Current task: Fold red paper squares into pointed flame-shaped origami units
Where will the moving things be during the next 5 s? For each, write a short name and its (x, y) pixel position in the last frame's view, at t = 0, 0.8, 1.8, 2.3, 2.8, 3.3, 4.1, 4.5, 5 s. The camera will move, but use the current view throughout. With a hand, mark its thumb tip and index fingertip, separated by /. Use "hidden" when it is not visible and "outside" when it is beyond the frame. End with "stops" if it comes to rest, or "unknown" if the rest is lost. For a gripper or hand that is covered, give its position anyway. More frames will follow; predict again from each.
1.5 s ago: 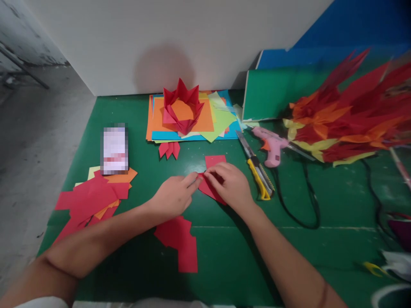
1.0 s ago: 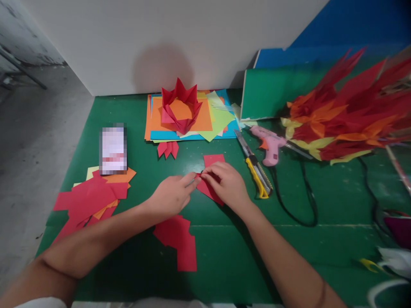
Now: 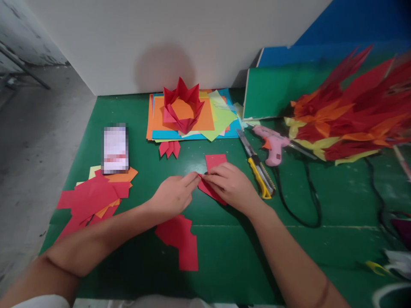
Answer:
right hand: (207, 179)/(202, 180) (208, 181)/(203, 182) (207, 180)/(204, 183) (207, 180)/(205, 183) (206, 179)/(206, 182) (207, 180)/(205, 183) (208, 180)/(206, 182) (215, 180)/(214, 185) (203, 189)/(199, 180)

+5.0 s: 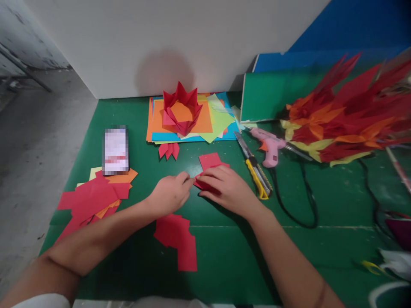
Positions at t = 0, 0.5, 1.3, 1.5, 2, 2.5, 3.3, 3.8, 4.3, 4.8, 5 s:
left hand: (188, 187)/(193, 180) (190, 184)/(197, 186) (196, 182)/(194, 184) (197, 182)/(194, 184) (196, 188)/(198, 187) (196, 187)/(198, 187) (196, 189)/(200, 188) (195, 187)/(196, 192) (195, 189)/(193, 191) (195, 195)/(197, 197) (197, 199)/(206, 195)
right hand: (202, 190)/(197, 181) (205, 187)/(199, 188) (202, 180)/(205, 183) unknown

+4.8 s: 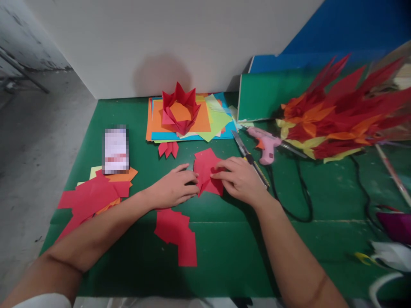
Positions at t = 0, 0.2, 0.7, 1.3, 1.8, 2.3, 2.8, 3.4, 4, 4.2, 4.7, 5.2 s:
left hand: (194, 192)/(197, 194) (196, 196)/(205, 192) (197, 199)/(205, 193) stops
right hand: (220, 174)/(211, 179) (219, 176)/(209, 179) (212, 168)/(206, 163) (206, 168)/(203, 162) (204, 169)/(201, 170) (206, 171)/(198, 173) (206, 172)/(198, 174) (207, 174)/(198, 175) stops

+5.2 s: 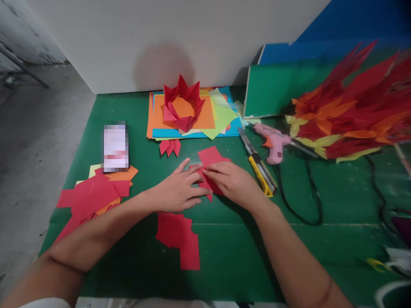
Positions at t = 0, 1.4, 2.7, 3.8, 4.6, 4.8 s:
left hand: (201, 200)/(209, 194) (202, 199)/(206, 175) (202, 189)/(200, 171) (187, 180)/(196, 186) (191, 183)/(199, 184) (192, 186)/(202, 185)
right hand: (213, 176)/(202, 174) (211, 175)/(201, 175) (202, 189)/(202, 173) (206, 180)/(206, 183) (205, 177)/(209, 180) (205, 177)/(209, 180)

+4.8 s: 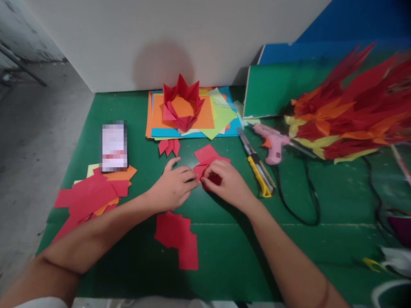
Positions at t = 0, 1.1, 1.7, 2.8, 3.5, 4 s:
left hand: (191, 186)/(201, 185) (189, 184)/(196, 188) (199, 184)/(195, 183) (197, 180)/(194, 183) (195, 182)/(196, 186) (196, 185)/(195, 189)
right hand: (204, 177)/(208, 180) (214, 181)/(204, 187) (206, 185)/(201, 186) (204, 177)/(204, 176) (204, 180)/(200, 182) (206, 181)/(201, 185)

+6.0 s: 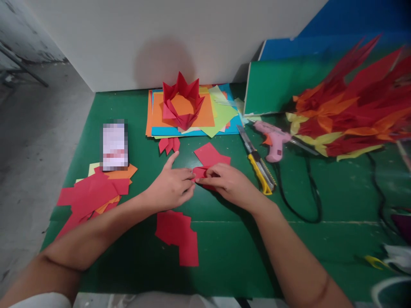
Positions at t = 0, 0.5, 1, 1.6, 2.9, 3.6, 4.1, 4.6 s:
folded red paper piece: (202, 174) (201, 174) (204, 175) (206, 177) (206, 179) (205, 181) stops
left hand: (195, 183)/(192, 191) (197, 185)/(196, 188) (196, 184)/(193, 189) (200, 187)/(201, 182) (199, 189)/(202, 185) (199, 188)/(203, 183) (198, 187)/(202, 184) (196, 187)/(199, 183)
right hand: (205, 180)/(196, 182) (207, 181)/(198, 183) (218, 179)/(207, 183) (209, 173)/(201, 164) (208, 171)/(208, 174) (204, 172)/(203, 176) (208, 179)/(203, 180) (207, 180)/(203, 181)

